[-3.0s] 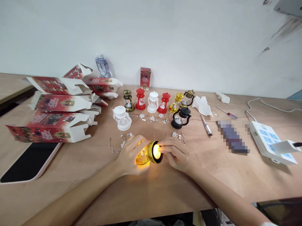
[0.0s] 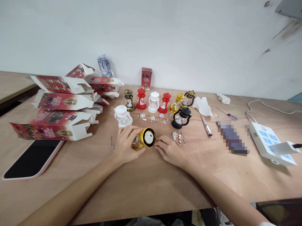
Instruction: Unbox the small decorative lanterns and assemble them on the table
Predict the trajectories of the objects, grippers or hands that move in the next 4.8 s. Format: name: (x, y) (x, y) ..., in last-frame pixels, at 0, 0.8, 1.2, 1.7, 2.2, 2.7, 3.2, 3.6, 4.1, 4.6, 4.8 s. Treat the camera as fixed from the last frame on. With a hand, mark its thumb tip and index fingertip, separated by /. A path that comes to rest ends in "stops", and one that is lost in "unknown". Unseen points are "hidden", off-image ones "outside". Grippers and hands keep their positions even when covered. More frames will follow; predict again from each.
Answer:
gold lantern: (144, 139) (144, 140) (144, 140) (145, 140) (145, 140) (145, 139) (147, 143) stops
small white plastic tab: hidden hidden hidden hidden hidden (162, 141) (156, 143) stops
left hand: (142, 142)/(145, 132) (142, 142)/(145, 132) (143, 142)/(146, 132) (143, 142)/(146, 132) (143, 143)/(146, 133) (143, 142)/(146, 132) (146, 145)/(150, 135) stops
right hand: (156, 147)/(153, 148) (159, 142)/(155, 144) (154, 146)/(156, 145) (156, 145)/(156, 146) (155, 146)/(156, 146) (166, 140)/(162, 142) (165, 147)/(156, 147) (163, 149)/(154, 149) (163, 148)/(152, 149) (162, 147)/(156, 147) (163, 146)/(157, 147)

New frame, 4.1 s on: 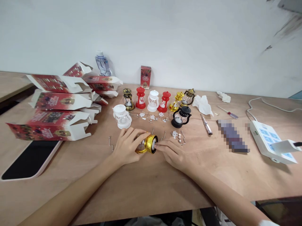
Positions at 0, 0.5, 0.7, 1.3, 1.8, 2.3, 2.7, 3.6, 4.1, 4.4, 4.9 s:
gold lantern: (147, 144) (147, 144) (147, 143) (146, 143) (147, 145) (147, 145) (145, 142) (137, 130) (134, 125) stops
thin wire lantern handle: hidden hidden hidden hidden hidden hidden hidden (158, 136) (153, 143) (149, 149) (158, 138)
left hand: (146, 145)/(150, 135) (147, 145)/(150, 135) (146, 144)/(149, 135) (146, 145)/(149, 134) (146, 146)/(150, 136) (146, 146)/(150, 136) (144, 144)/(147, 133) (144, 136)/(139, 130) (136, 129)/(122, 117) (136, 129)/(123, 119) (136, 129)/(126, 119)
right hand: (163, 148)/(152, 148) (162, 147)/(155, 146) (163, 146)/(156, 147) (163, 145)/(157, 147) (164, 146)/(157, 148) (164, 146)/(156, 149) (160, 151)/(152, 143) (159, 141)/(153, 138) (155, 149)/(152, 150) (156, 150)/(150, 148) (164, 138)/(159, 142)

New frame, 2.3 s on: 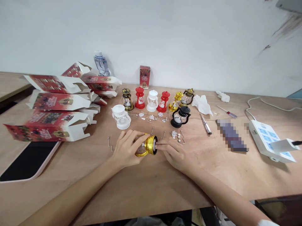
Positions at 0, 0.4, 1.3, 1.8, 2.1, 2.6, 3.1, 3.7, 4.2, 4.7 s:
gold lantern: (146, 146) (144, 142) (136, 130) (133, 125) (133, 125) (134, 126) (136, 128) (142, 135) stops
thin wire lantern handle: hidden hidden (157, 136) (152, 144) (149, 149) (157, 138) (159, 135) (161, 140) stops
left hand: (145, 146)/(149, 136) (143, 144)/(146, 133) (143, 137)/(138, 131) (135, 129)/(121, 117) (135, 129)/(123, 119) (136, 129)/(125, 119) (137, 130)/(132, 122) (143, 138)/(140, 130) (142, 143)/(137, 128) (143, 142)/(135, 127)
right hand: (163, 147)/(155, 149) (159, 151)/(151, 143) (158, 141)/(152, 139) (154, 149)/(152, 150) (156, 150)/(149, 148) (164, 138)/(159, 142) (164, 136)/(159, 140) (164, 138)/(162, 145) stops

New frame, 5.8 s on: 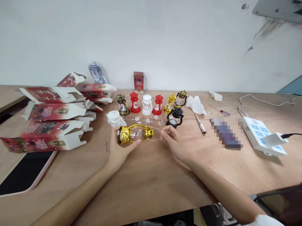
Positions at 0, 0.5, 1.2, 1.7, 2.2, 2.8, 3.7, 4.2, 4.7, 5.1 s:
gold lantern: (136, 134) (141, 138) (142, 137) (141, 137) (144, 138) (151, 137) (154, 131) stops
red printed lantern box: (45, 136) (45, 136) (45, 136) (45, 136) (45, 136) (45, 136) (45, 135) (118, 146) (130, 147) (128, 148)
thin wire lantern handle: (158, 133) (154, 147) (154, 142) (152, 144) (150, 145) (147, 138) hidden hidden hidden hidden
left hand: (139, 140)/(124, 130) (143, 145)/(131, 135) (139, 143)/(131, 136) (138, 142)/(130, 134) (136, 140)/(142, 135) (146, 149)/(143, 132) (64, 139)/(62, 125) (119, 152)/(126, 156) (136, 162)/(140, 161) (145, 161)/(145, 158)
right hand: (162, 133)/(161, 136) (156, 156)/(149, 159) (159, 153)/(154, 148) (154, 154)/(144, 149) (150, 152)/(160, 130) (153, 144)/(156, 134) (159, 157)/(161, 149) (145, 171)/(144, 155) (151, 161)/(148, 157) (151, 161)/(145, 156)

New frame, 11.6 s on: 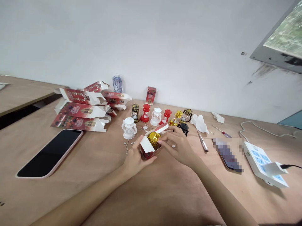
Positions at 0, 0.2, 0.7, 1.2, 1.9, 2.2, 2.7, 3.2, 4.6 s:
gold lantern: (154, 139) (158, 140) (164, 152) hidden hidden hidden hidden hidden hidden
red printed lantern box: (151, 144) (154, 145) (158, 155) (155, 154) (155, 154) (155, 155) (171, 96) (158, 95) (162, 97)
black lantern: (183, 128) (183, 128) (183, 128) (183, 128) (183, 128) (183, 128) (183, 128) (183, 128) (150, 164)
left hand: (153, 157)/(141, 135) (154, 158)/(137, 133) (154, 168)/(158, 150) (154, 168)/(152, 141) (154, 165)/(148, 136) (154, 166)/(149, 136) (154, 161)/(153, 137) (151, 163)/(156, 153) (157, 168)/(158, 155)
right hand: (160, 141)/(160, 143) (171, 139)/(165, 138) (161, 126)/(164, 125) (159, 152)/(153, 138) (161, 153)/(151, 144) (157, 165)/(149, 146) (174, 103)/(179, 79) (157, 89)/(159, 85) (171, 154)/(167, 149)

